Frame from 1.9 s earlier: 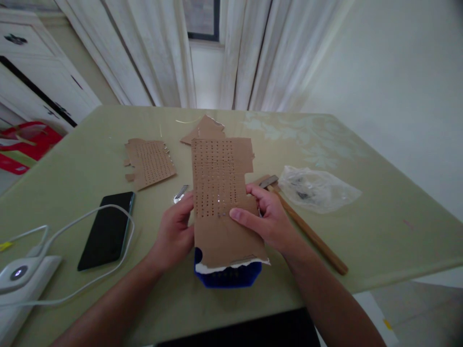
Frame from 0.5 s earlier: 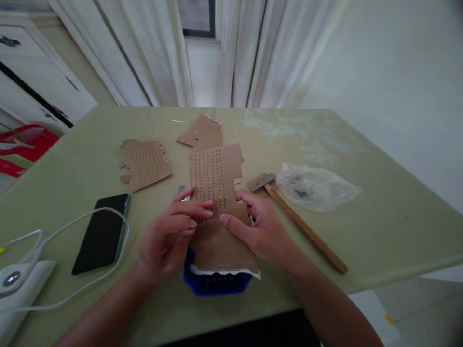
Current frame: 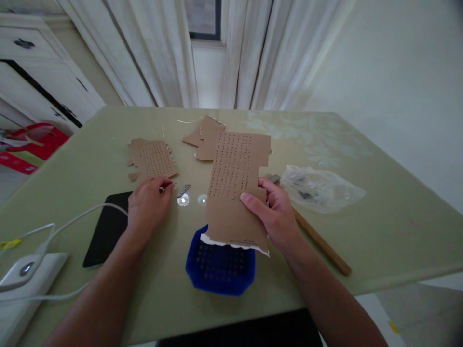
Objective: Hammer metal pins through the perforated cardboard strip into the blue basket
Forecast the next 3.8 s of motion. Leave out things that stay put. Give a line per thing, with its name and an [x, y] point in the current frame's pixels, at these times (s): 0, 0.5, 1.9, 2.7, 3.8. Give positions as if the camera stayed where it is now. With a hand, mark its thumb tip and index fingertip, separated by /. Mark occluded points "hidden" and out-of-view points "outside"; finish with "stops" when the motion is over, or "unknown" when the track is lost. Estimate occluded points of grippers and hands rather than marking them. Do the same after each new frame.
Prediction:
long perforated cardboard strip: [237, 192] [237, 192] [225, 207] [223, 213] [229, 197]
small metal pin: [162, 188] [181, 192] hidden hidden hidden
left hand: [172, 184]/[172, 187] [179, 188]/[181, 189] [222, 220]/[222, 215] [220, 222]/[217, 228] [197, 205]/[204, 189]
right hand: [242, 194]/[244, 187] [240, 195]/[242, 187] [237, 212]/[233, 197] [237, 222]/[229, 201] [235, 207]/[233, 191]

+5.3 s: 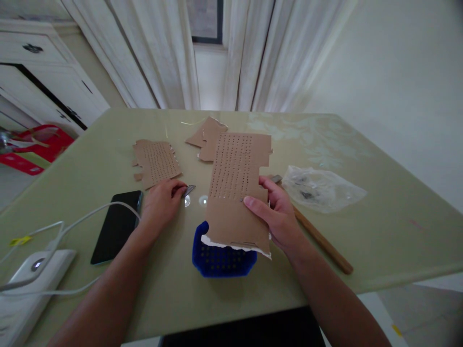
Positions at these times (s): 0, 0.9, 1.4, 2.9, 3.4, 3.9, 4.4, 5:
left hand: [183, 187]/[185, 189] [195, 192]/[188, 184] [193, 190]/[190, 187] stops

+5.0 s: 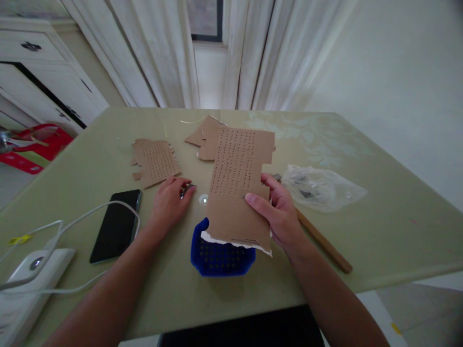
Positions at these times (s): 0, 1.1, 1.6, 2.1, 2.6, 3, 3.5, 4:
long perforated cardboard strip: [241, 187] [241, 187] [239, 188] [221, 212] [216, 214] [226, 198] [223, 199] [236, 191]
small metal pin: hidden hidden hidden [235, 223] [229, 215] [225, 208] [180, 192] [178, 187]
left hand: [192, 188]/[190, 185] [191, 188]/[190, 184] [198, 187]/[201, 184] unknown
right hand: [246, 194]/[247, 180] [246, 194]/[248, 180] [247, 194]/[247, 180] [243, 219]/[233, 198] [235, 223]/[230, 202] [236, 210]/[232, 190] [232, 208]/[224, 194] [247, 193]/[245, 183]

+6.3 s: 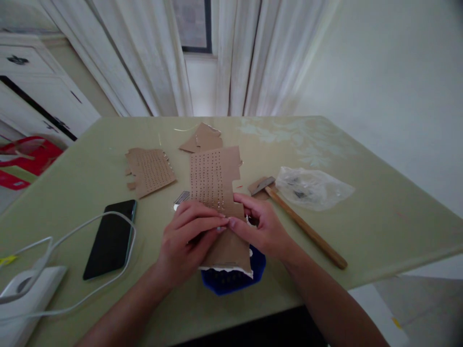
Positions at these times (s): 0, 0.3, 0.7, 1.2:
long perforated cardboard strip: [219, 207] [218, 208] [233, 195] [236, 227]
small metal pin: [222, 227] [199, 239] [174, 195] [174, 190]
left hand: [217, 224]/[224, 221] [196, 224]/[205, 226] [174, 192]/[175, 192] [175, 189]/[179, 188]
right hand: [224, 227]/[215, 205] [228, 219]/[223, 202] [247, 193]/[243, 185] [243, 225]/[244, 215]

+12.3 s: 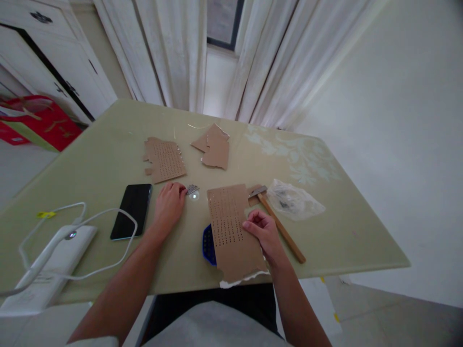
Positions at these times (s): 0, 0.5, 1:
long perforated cardboard strip: [234, 232] [233, 223] [234, 217]
right hand: [242, 222]/[249, 224] [242, 212]/[247, 217] [245, 210]/[249, 215]

